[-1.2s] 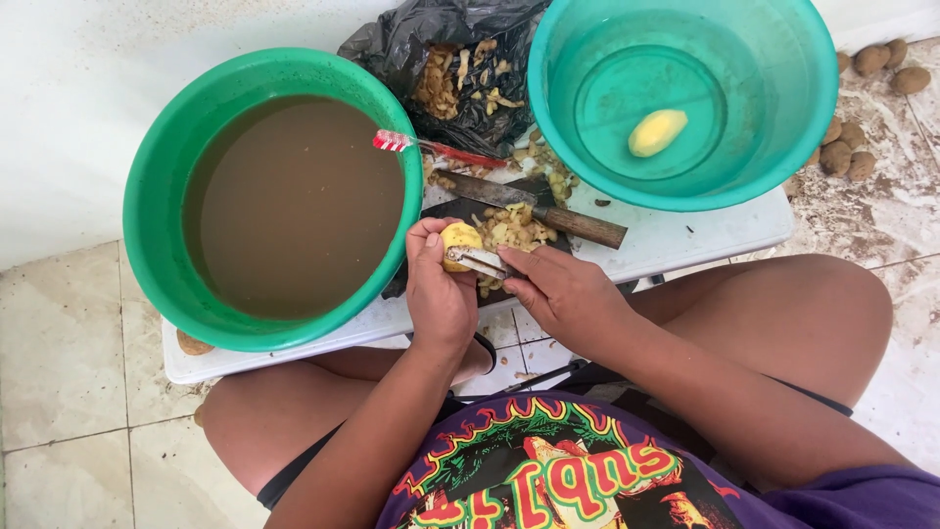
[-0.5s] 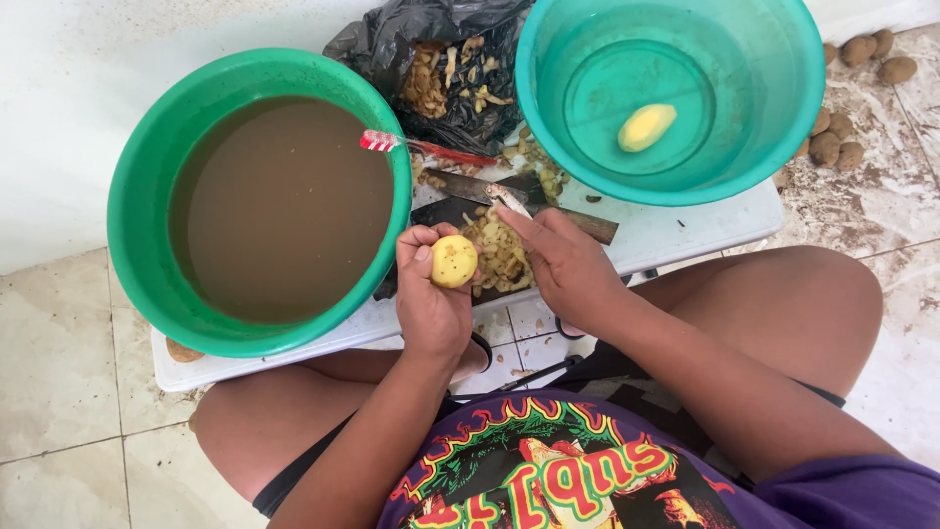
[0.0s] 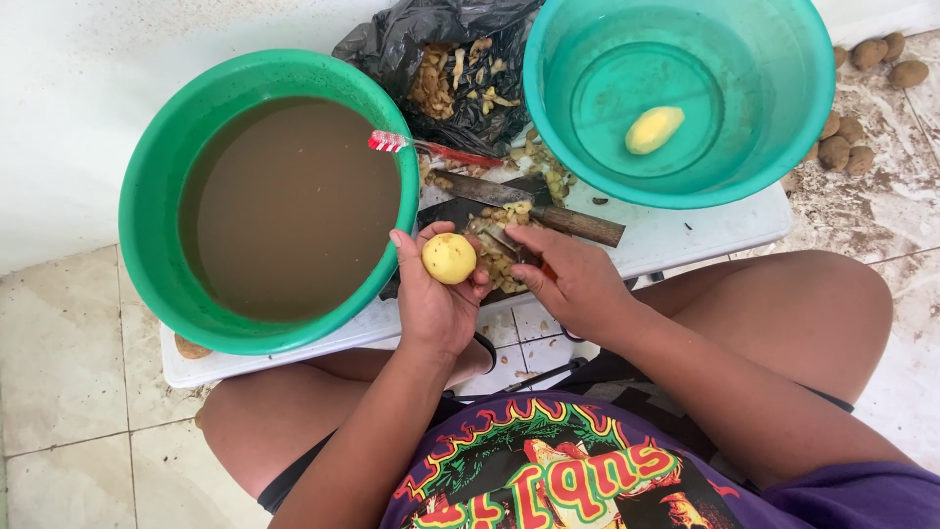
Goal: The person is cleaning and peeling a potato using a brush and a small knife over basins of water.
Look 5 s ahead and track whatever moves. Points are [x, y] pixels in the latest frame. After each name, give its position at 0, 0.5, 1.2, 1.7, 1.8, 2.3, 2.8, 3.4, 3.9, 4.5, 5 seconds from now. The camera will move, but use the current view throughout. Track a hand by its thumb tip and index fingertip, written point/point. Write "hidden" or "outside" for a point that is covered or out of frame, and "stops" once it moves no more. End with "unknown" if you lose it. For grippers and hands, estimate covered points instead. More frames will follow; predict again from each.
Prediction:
round peeled potato: [448, 257] [461, 260] [468, 261] [477, 261] [474, 251] [471, 249] [487, 244] [472, 264] [464, 258] [481, 264] [488, 267]
metal peeler with orange handle: [517, 248] [489, 268] [488, 255] [511, 217] [516, 211] [508, 237] [519, 222] [524, 220] [490, 266] [494, 258] [508, 237]
left hand: [393, 237]/[447, 229] [440, 245]/[452, 235] [454, 258]/[452, 238] [477, 281]/[456, 245] [464, 275]/[454, 235] [453, 256]/[458, 221] [500, 273]/[465, 210] [518, 291]/[482, 234] [492, 275]/[450, 235] [492, 292]/[488, 233] [490, 295]/[492, 249]
right hand: [513, 265]/[510, 223] [504, 286]/[492, 259] [506, 270]/[493, 242] [531, 241]/[507, 224] [539, 238]/[512, 222] [516, 257]/[518, 224] [529, 244]/[532, 216] [539, 243]/[537, 214] [517, 281]/[507, 257] [516, 276]/[509, 249] [521, 253]/[516, 223]

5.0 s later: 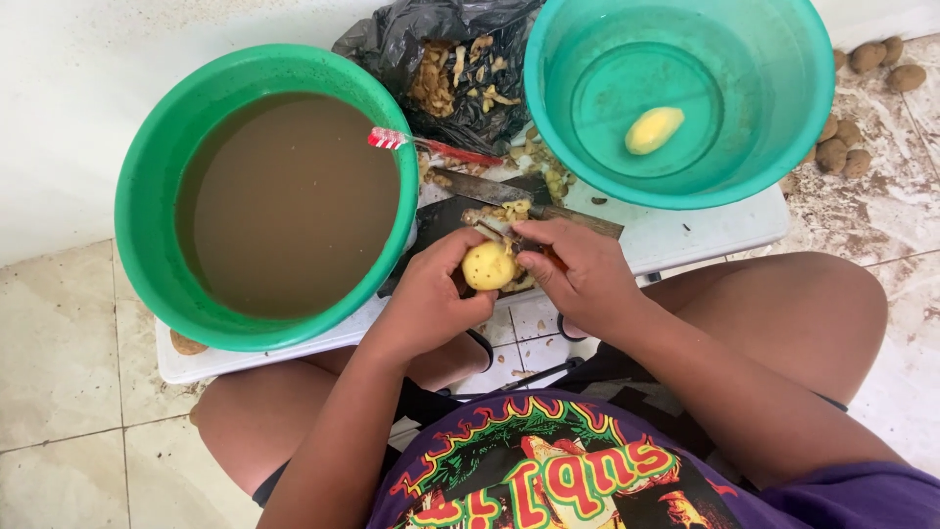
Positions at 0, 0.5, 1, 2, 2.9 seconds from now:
round peeled potato: [488, 266] [465, 249] [476, 259] [458, 258] [481, 253]
metal peeler with orange handle: [508, 237] [508, 234] [504, 231] [504, 248] [529, 221]
left hand: [489, 294]/[491, 248] [454, 265]/[468, 219] [464, 273]/[464, 236] [446, 280]/[457, 225] [499, 286]/[471, 237]
right hand: [520, 252]/[516, 222] [523, 251]/[520, 225] [521, 250]/[514, 229] [523, 270]/[516, 235] [549, 241]/[545, 195]

